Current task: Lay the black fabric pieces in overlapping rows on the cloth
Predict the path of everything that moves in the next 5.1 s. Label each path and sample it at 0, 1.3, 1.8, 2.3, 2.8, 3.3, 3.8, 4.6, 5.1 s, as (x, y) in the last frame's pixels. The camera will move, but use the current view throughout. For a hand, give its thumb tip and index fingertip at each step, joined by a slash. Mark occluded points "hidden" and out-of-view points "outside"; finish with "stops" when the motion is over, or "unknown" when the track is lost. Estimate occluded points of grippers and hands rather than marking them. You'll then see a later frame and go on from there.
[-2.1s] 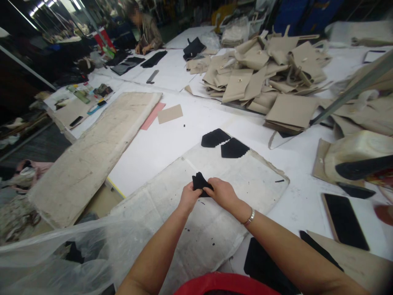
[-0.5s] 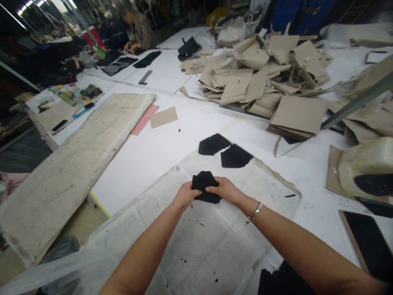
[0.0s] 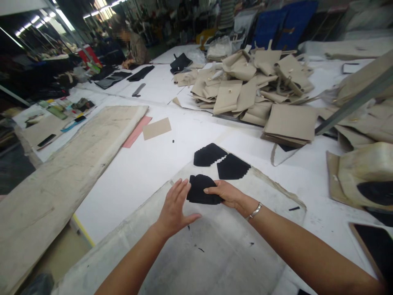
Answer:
stack of black fabric pieces: (203, 189) (202, 159) (202, 161) (201, 162) (200, 162) stops
left hand: (197, 209)/(192, 185) (198, 165)/(201, 165) (196, 165)/(199, 165) (196, 166)/(198, 165) (196, 167)/(198, 165) (195, 168)/(198, 166) stops
right hand: (204, 192)/(203, 190) (210, 159)/(208, 161) (212, 161)/(210, 163) (210, 160)/(210, 161) (208, 162)/(209, 164) (208, 162)/(209, 162) (208, 163)/(209, 162) (205, 162)/(208, 163) (204, 162)/(206, 163)

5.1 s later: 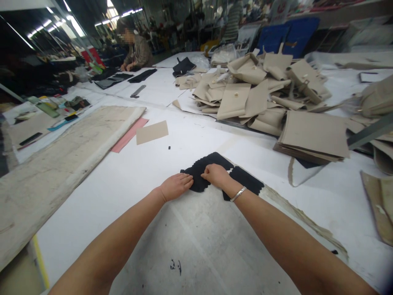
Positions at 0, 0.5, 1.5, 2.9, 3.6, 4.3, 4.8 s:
stack of black fabric pieces: (196, 178) (195, 180) (194, 180) (192, 183) (190, 184) stops
left hand: (188, 186)/(193, 182) (187, 187)/(192, 184) (185, 188)/(191, 184) (182, 192)/(188, 188) (180, 193)/(187, 188) (178, 195)/(185, 190) (178, 196)/(185, 190)
right hand: (203, 176)/(206, 177) (203, 177)/(206, 178) (200, 179)/(202, 180) (198, 181)/(202, 179) (195, 183)/(199, 181) (195, 183)/(199, 181) (191, 184)/(197, 183)

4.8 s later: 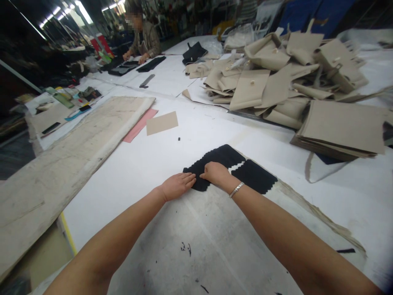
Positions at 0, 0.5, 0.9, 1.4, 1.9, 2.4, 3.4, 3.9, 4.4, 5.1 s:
stack of black fabric pieces: (198, 176) (197, 178) (196, 178) (196, 178) (195, 178) (194, 178) (191, 178) stops
left hand: (188, 186)/(195, 181) (187, 188)/(194, 182) (186, 188)/(193, 182) (185, 188)/(192, 183) (184, 188)/(192, 183) (182, 189)/(190, 183) (181, 191)/(188, 184) (179, 192)/(185, 187) stops
right hand: (202, 176)/(207, 174) (202, 177)/(206, 176) (203, 177)/(206, 176) (203, 177)/(206, 175) (199, 179)/(203, 178) (199, 179)/(202, 178) (195, 181)/(198, 181) stops

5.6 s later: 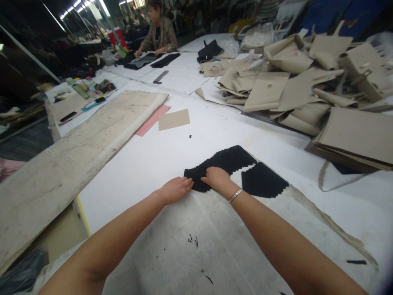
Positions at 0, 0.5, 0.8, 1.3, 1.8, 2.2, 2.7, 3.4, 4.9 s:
left hand: (187, 189)/(193, 185) (186, 190)/(192, 186) (186, 189)/(192, 186) (186, 191)/(192, 186) (184, 191)/(191, 187) (183, 192)/(188, 188) (183, 192)/(187, 188) (183, 193)/(187, 189) (182, 194)/(187, 192)

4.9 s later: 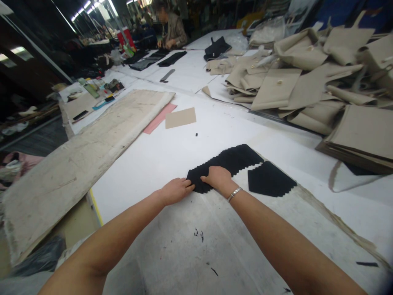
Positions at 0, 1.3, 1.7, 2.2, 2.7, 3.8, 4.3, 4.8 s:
stack of black fabric pieces: (201, 177) (207, 183) stops
left hand: (189, 191)/(193, 189) outside outside outside unknown
right hand: (202, 178)/(210, 175) outside outside outside unknown

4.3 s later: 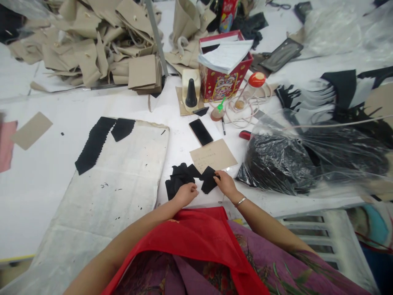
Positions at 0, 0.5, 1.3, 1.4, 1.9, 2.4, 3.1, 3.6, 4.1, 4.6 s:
small stack of black fabric pieces: (198, 185) (203, 189) (191, 179) (191, 179) (185, 180) (185, 184) (167, 181) (162, 178) (170, 163) (183, 152)
pointed black fabric pieces: (209, 177) (210, 175) (206, 179) (206, 180) (202, 180) (186, 188) (168, 180) (162, 176) (170, 160) (182, 152)
left hand: (198, 192)/(198, 190) (202, 198)/(200, 184) (193, 183)/(193, 181) (191, 183)/(192, 180) (187, 182)/(188, 182) (182, 180)/(186, 183) (158, 182)/(164, 181) (155, 181)/(161, 175) (174, 172)/(172, 164) (176, 156)/(180, 153)
right hand: (215, 178)/(214, 174) (209, 194)/(210, 192) (211, 182)/(215, 178) (208, 185)/(211, 183) (210, 186)/(211, 186) (188, 189)/(185, 187) (176, 175)/(175, 173) (163, 178)/(163, 166) (169, 165)/(169, 161) (190, 152)/(181, 141)

